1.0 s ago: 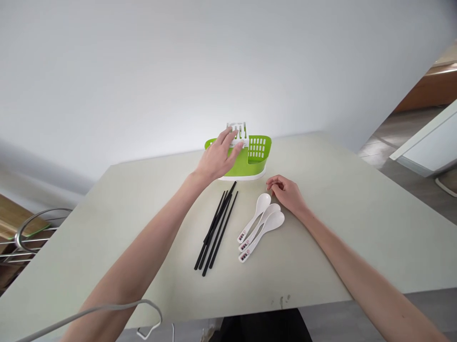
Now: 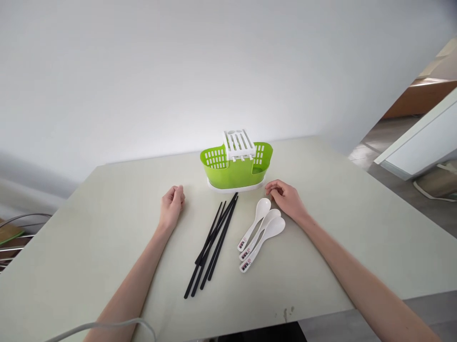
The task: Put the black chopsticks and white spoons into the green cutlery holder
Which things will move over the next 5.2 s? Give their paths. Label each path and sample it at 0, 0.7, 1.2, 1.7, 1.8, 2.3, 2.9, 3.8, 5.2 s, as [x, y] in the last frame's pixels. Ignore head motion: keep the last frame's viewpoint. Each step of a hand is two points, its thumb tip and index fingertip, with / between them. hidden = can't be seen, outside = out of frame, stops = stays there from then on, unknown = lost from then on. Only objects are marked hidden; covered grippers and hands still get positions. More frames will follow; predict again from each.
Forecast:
pair of black chopsticks: [206, 250] [206, 250] [206, 250] [206, 250] [206, 250] [206, 250] [206, 250] [202, 245] [196, 241]
left hand: [184, 186]/[179, 199] [195, 204]/[187, 207] [197, 208]/[193, 210] [198, 208]/[195, 211] [198, 208]/[195, 211] [198, 207]/[193, 211] [206, 205]/[202, 205] [215, 223]/[213, 214] [210, 226]/[210, 219]

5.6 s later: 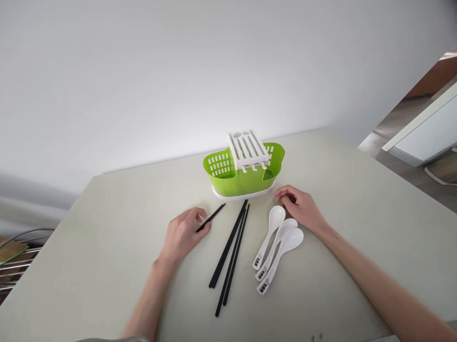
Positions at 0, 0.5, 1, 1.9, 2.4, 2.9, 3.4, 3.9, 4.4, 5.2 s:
pair of black chopsticks: [191, 234] [182, 220] [118, 236] [206, 233] [217, 241] [219, 241] [223, 232] [225, 227] [228, 219] [229, 220]
left hand: [206, 223]/[205, 219] [194, 208]/[192, 202] [139, 208]/[132, 230] [191, 209]/[192, 224] [204, 215]/[198, 231] [205, 217]/[198, 236] [210, 215]/[226, 227] [212, 216]/[225, 218] [208, 214]/[226, 212] [211, 215]/[228, 215]
right hand: [284, 198]/[276, 199] [284, 198]/[277, 199] [284, 197]/[277, 198] [291, 199]/[281, 201] [258, 259]/[261, 255] [253, 263]/[261, 262] [262, 231]/[256, 234] [264, 219]/[255, 221] [266, 217]/[256, 215] [264, 218]/[252, 217]

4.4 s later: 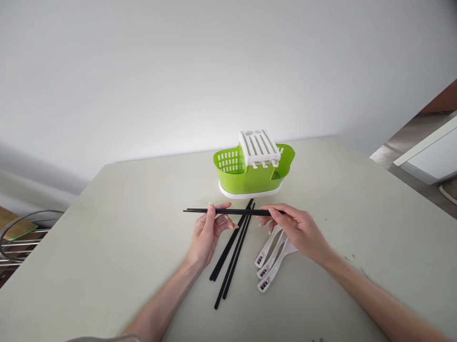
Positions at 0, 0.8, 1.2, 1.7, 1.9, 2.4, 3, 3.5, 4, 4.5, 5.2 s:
pair of black chopsticks: [234, 212] [235, 213] [234, 212] [232, 214] [230, 213] [156, 140] [205, 145] [214, 143] stops
left hand: [215, 204]/[232, 206] [218, 206]/[234, 209] [218, 205]/[234, 208] [218, 208]/[230, 210] [218, 205]/[226, 211] [136, 126]/[157, 140] [210, 136]/[203, 153] [220, 137]/[215, 147] [222, 138]/[214, 150] [200, 145]/[203, 159] [232, 216]/[226, 216]
right hand: [272, 213]/[261, 211] [270, 214]/[258, 213] [272, 214]/[258, 212] [273, 213]/[257, 210] [275, 217]/[258, 212] [302, 185]/[294, 181] [297, 185]/[297, 182] [292, 187]/[290, 185] [291, 187]/[289, 187] [290, 189]/[288, 187] [291, 191]/[289, 190]

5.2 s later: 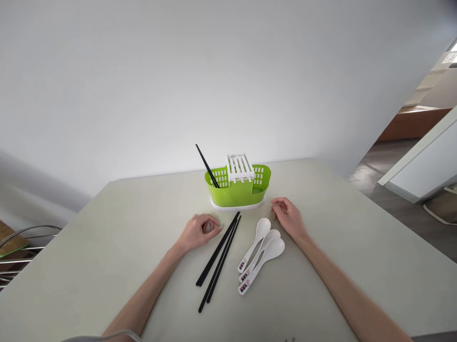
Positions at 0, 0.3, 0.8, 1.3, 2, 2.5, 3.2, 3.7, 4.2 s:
pair of black chopsticks: [218, 249] [218, 249] [218, 249] [213, 247] [193, 230] [191, 230] [192, 235] [196, 236] [196, 208]
left hand: [222, 227]/[217, 228] [224, 240]/[219, 231] [224, 243]/[220, 233] [218, 240]/[217, 237] [200, 229]/[201, 226] [197, 233]/[197, 228] [199, 236]/[199, 231] [202, 233]/[204, 237] [201, 214]/[201, 213]

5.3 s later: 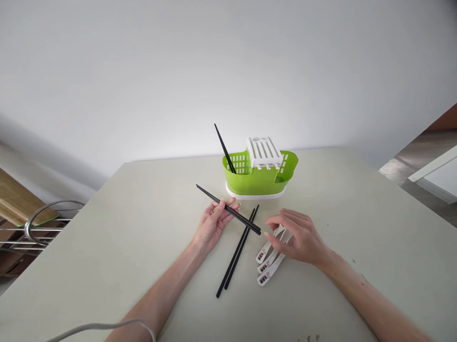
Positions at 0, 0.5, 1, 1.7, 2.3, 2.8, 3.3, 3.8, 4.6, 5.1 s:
pair of black chopsticks: [228, 209] [231, 210] [232, 211] [232, 210] [234, 207] [236, 205] [204, 171] [196, 150] [222, 150] [223, 152]
left hand: [226, 200]/[224, 205] [228, 201]/[227, 205] [230, 202]/[227, 206] [229, 203]/[227, 206] [218, 196]/[223, 200] [211, 193]/[213, 202] [176, 161]/[181, 166] [184, 134]/[183, 143] [225, 140]/[218, 149] [220, 148]/[214, 158]
right hand: [269, 232]/[270, 229] [263, 237]/[267, 234] [263, 237]/[267, 235] [264, 235]/[267, 236] [267, 226]/[270, 233] [269, 221]/[271, 225] [280, 210]/[276, 213] [305, 188]/[298, 198] [299, 189]/[296, 199] [295, 191]/[293, 202]

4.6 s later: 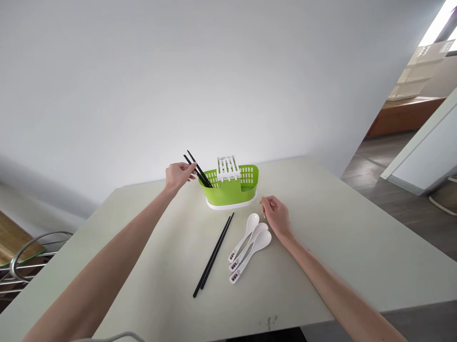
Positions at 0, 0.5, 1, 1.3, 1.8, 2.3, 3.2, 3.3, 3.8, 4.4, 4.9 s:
pair of black chopsticks: [215, 254] [215, 254] [215, 254] [207, 248] [191, 234] [199, 219] [183, 223] [187, 223] [199, 227] [207, 228] [212, 221]
left hand: [199, 164]/[195, 172] [196, 171]/[193, 179] [225, 238]/[219, 232] [216, 237]/[215, 234] [201, 230]/[206, 229] [202, 223]/[205, 220] [186, 209]/[195, 222] [190, 210]/[197, 225] [200, 213]/[204, 233] [203, 215]/[215, 232] [204, 214]/[212, 223]
right hand: [262, 197]/[262, 207] [259, 200]/[260, 209] [259, 201]/[262, 209] [258, 200]/[261, 209] [258, 201]/[261, 210] [257, 202]/[260, 211] [256, 203]/[259, 212] [256, 204]/[260, 212] [244, 221]/[241, 214] [237, 235]/[231, 230] [240, 228]/[235, 226]

